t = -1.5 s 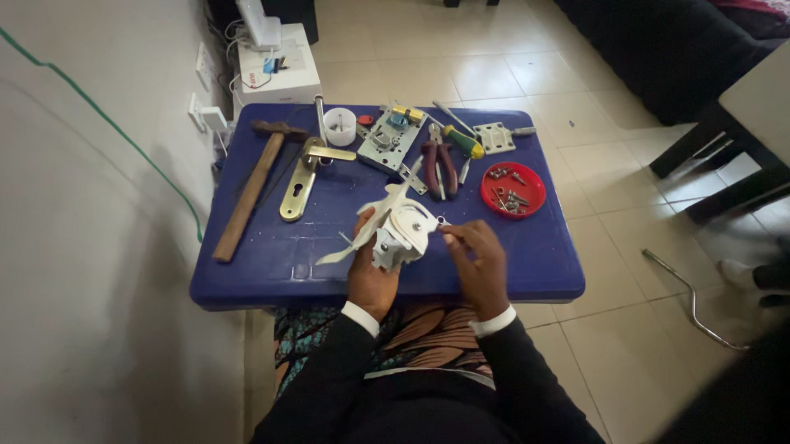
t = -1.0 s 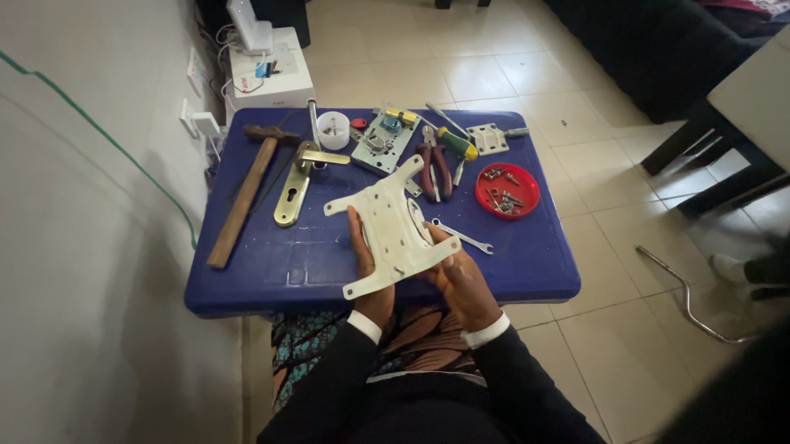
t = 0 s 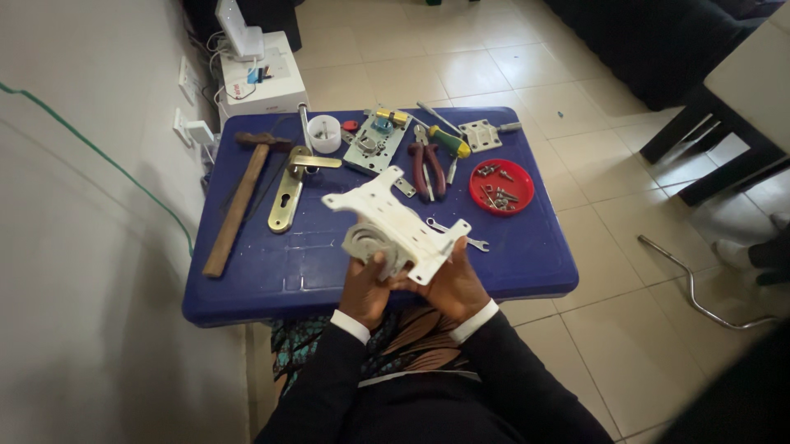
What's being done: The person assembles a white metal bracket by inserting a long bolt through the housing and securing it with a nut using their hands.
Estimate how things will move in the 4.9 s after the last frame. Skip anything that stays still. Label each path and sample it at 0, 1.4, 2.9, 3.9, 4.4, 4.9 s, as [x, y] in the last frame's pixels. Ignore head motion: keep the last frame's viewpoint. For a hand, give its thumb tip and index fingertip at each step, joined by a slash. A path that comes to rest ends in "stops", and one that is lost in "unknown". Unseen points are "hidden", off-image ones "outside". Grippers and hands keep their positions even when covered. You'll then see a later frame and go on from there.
white metal bracket: [393, 229] [379, 233] [370, 224] stops
long silver bolt: [442, 249] hidden hidden hidden [411, 261] [409, 256]
left hand: [377, 253]/[386, 229] [367, 250]/[357, 215] [330, 238]/[367, 215] [329, 237]/[366, 216] [331, 234]/[366, 215] [331, 230]/[368, 214]
right hand: [467, 239]/[406, 230] [430, 255]/[440, 265] [421, 251]/[416, 265] [426, 255]/[419, 260] [421, 255]/[418, 256] [420, 246]/[416, 255]

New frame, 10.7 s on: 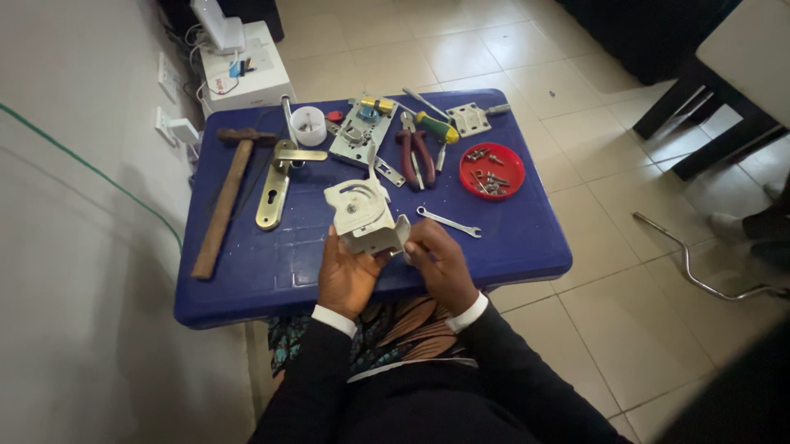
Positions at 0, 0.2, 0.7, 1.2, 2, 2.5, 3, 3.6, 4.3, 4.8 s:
long silver bolt: [399, 253] [400, 254] [400, 252] [399, 250] [409, 234] [416, 220] stops
left hand: [329, 227]/[360, 208] [328, 228]/[359, 208] [328, 229]/[358, 210] [328, 228]/[359, 209] [360, 245]/[355, 210] [374, 252]/[363, 217] [375, 252]/[359, 224] stops
right hand: [407, 246]/[408, 246] [407, 241]/[409, 247] [408, 245]/[411, 247] [411, 246]/[409, 244] [429, 243]/[424, 259] [426, 223]/[406, 234] [427, 214]/[408, 228] [421, 214]/[404, 224] stops

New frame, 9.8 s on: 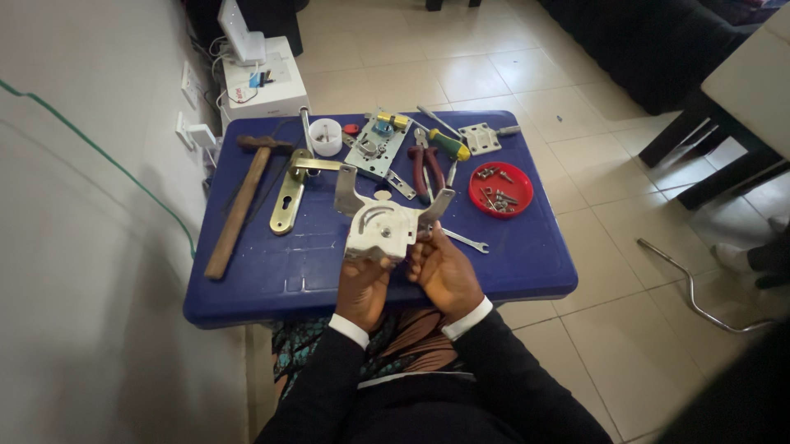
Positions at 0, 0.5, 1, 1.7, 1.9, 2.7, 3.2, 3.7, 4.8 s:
long silver bolt: [428, 231] [429, 231] [428, 231] [427, 233] [427, 232] [426, 232] [427, 232] [429, 232] [519, 198]
right hand: [440, 224]/[421, 238] [439, 227]/[418, 241] [439, 229]/[421, 239] [436, 230]/[425, 239] [434, 229]/[424, 238] [433, 231]/[425, 236] [435, 228]/[425, 236] [435, 229]/[424, 234] [519, 204]/[524, 195]

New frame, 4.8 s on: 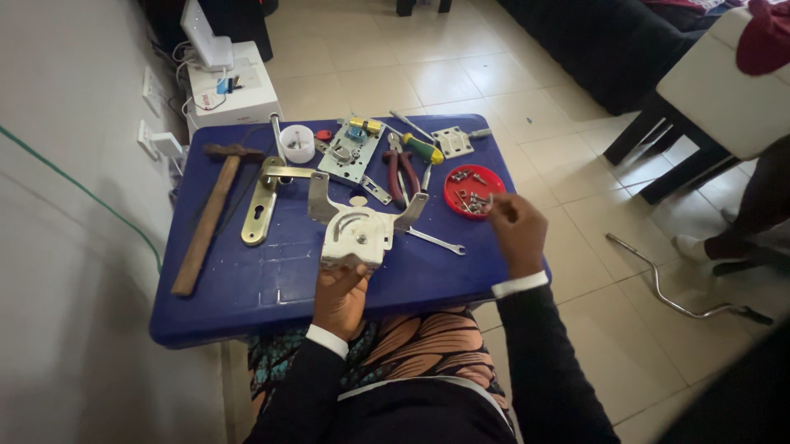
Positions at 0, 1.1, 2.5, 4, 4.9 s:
long silver bolt: [491, 201] [466, 189] hidden hidden hidden
small square metal plate with holes: [453, 142] [453, 142] [445, 124] [461, 148] [458, 153]
right hand: [492, 206]/[496, 197] [470, 187]/[471, 180] [437, 130]/[456, 114] [467, 160]/[461, 125] [457, 137]/[451, 137]

